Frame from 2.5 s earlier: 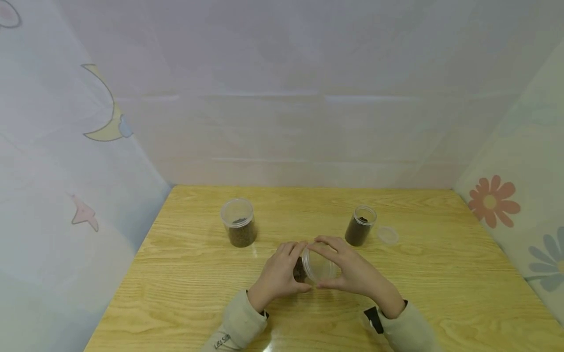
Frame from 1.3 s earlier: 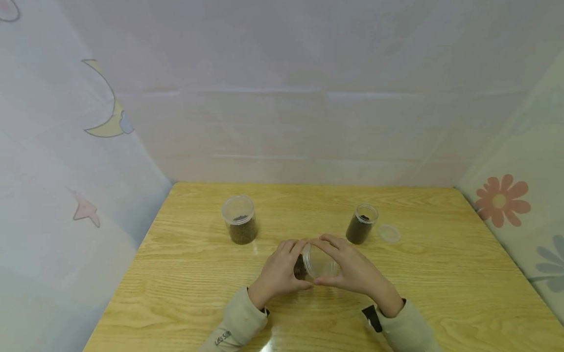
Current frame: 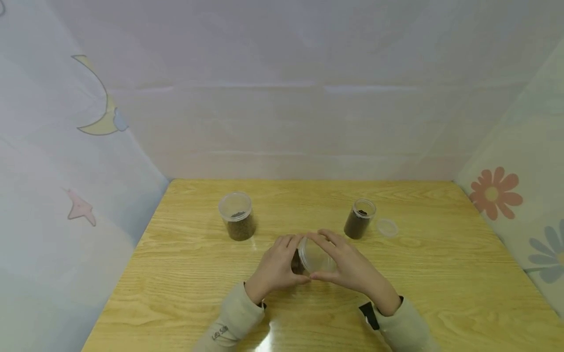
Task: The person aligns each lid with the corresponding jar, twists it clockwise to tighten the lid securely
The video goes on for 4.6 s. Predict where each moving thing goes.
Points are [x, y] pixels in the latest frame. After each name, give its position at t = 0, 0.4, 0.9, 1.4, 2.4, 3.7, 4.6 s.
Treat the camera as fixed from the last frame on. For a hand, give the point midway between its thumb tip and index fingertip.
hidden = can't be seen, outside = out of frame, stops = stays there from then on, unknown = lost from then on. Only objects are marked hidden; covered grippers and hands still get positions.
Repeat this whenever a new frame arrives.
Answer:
wide clear jar with dark contents: [302, 260] [302, 256] [303, 251] [302, 241] [301, 223] stops
large clear plastic lid: [318, 255] [315, 250] [308, 242] [306, 232] [301, 213] [298, 207] [299, 207]
left hand: [312, 259] [311, 256] [310, 249] [309, 239] [306, 220] [300, 216] [294, 239]
right hand: [316, 257] [324, 251] [332, 254] [336, 257] [340, 261] [340, 266] [345, 273]

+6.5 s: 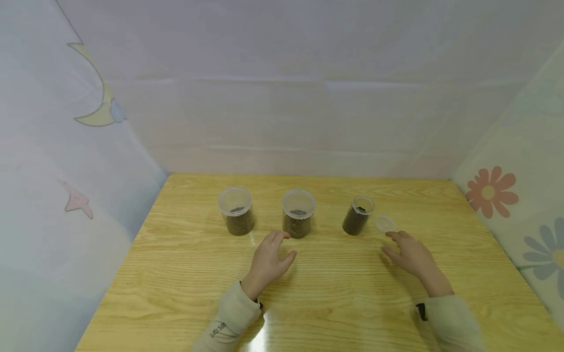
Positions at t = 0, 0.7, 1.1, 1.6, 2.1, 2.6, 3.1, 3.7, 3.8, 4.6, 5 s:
left hand: [298, 246] [300, 247] [309, 247] [342, 239] [353, 225] [359, 218] [364, 216] [368, 214] stops
right hand: [392, 242] [396, 236] [397, 235] [399, 235] [399, 232] [397, 231] [395, 230] [396, 226] [395, 226] [393, 225] [388, 225]

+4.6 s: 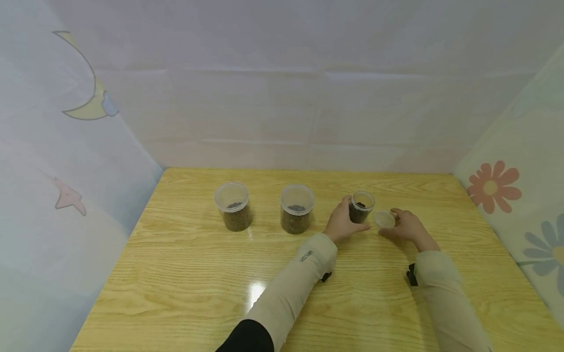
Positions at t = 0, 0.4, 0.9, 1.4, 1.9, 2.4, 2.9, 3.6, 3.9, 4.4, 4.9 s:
narrow clear jar with dark contents: [360, 208] [360, 208] [361, 208] [360, 209] [359, 210] [359, 212] [357, 213] [355, 215] [355, 217] [352, 220] [350, 222]
small clear plastic lid: [384, 220] [384, 219] [384, 220] [384, 219] [385, 222] [385, 224] [385, 226] [383, 228] [383, 229] [382, 230] [379, 232]
right hand: [392, 221] [388, 221] [388, 221] [388, 222] [390, 225] [391, 227] [392, 227] [391, 231] [389, 230] stops

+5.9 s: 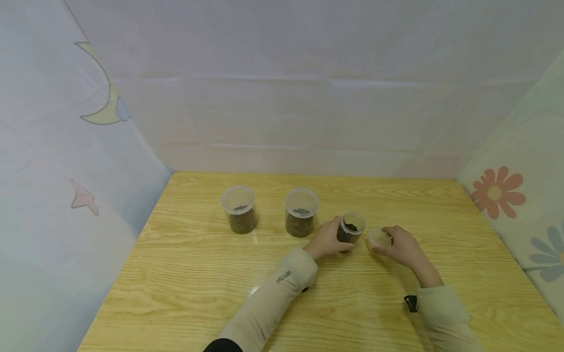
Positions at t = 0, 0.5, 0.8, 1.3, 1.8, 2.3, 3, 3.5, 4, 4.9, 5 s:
narrow clear jar with dark contents: [351, 229] [348, 231] [348, 232] [344, 236] [341, 238] [340, 239] [336, 241] [334, 242] [332, 244] [327, 247] [327, 247]
small clear plastic lid: [379, 240] [379, 241] [378, 242] [375, 245] [371, 250] [369, 251] [367, 252] [366, 253] [362, 254] stops
left hand: [357, 235] [355, 238] [354, 240] [351, 242] [349, 244] [347, 245] [344, 248] [342, 249] [339, 250] stops
right hand: [384, 241] [385, 243] [384, 244] [380, 248] [377, 253] [375, 254] [372, 256] [370, 257] [367, 258] [362, 257] [362, 257]

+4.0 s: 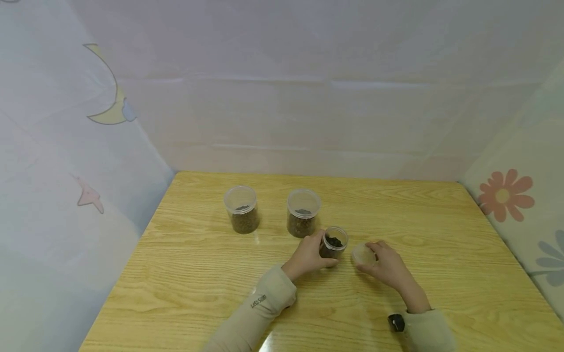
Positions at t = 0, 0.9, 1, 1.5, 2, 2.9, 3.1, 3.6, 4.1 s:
narrow clear jar with dark contents: [333, 244] [328, 247] [328, 247] [326, 247] [321, 249] [314, 250] [312, 250] [308, 250] [303, 249]
small clear plastic lid: [363, 255] [359, 256] [359, 256] [355, 257] [352, 258] [346, 259] [345, 259] [338, 261] [334, 262]
left hand: [341, 251] [336, 250] [336, 250] [334, 251] [331, 253] [323, 256] [321, 255] [317, 255] [313, 255]
right hand: [368, 259] [364, 258] [363, 258] [359, 259] [357, 261] [351, 261] [350, 261] [344, 263] [339, 264]

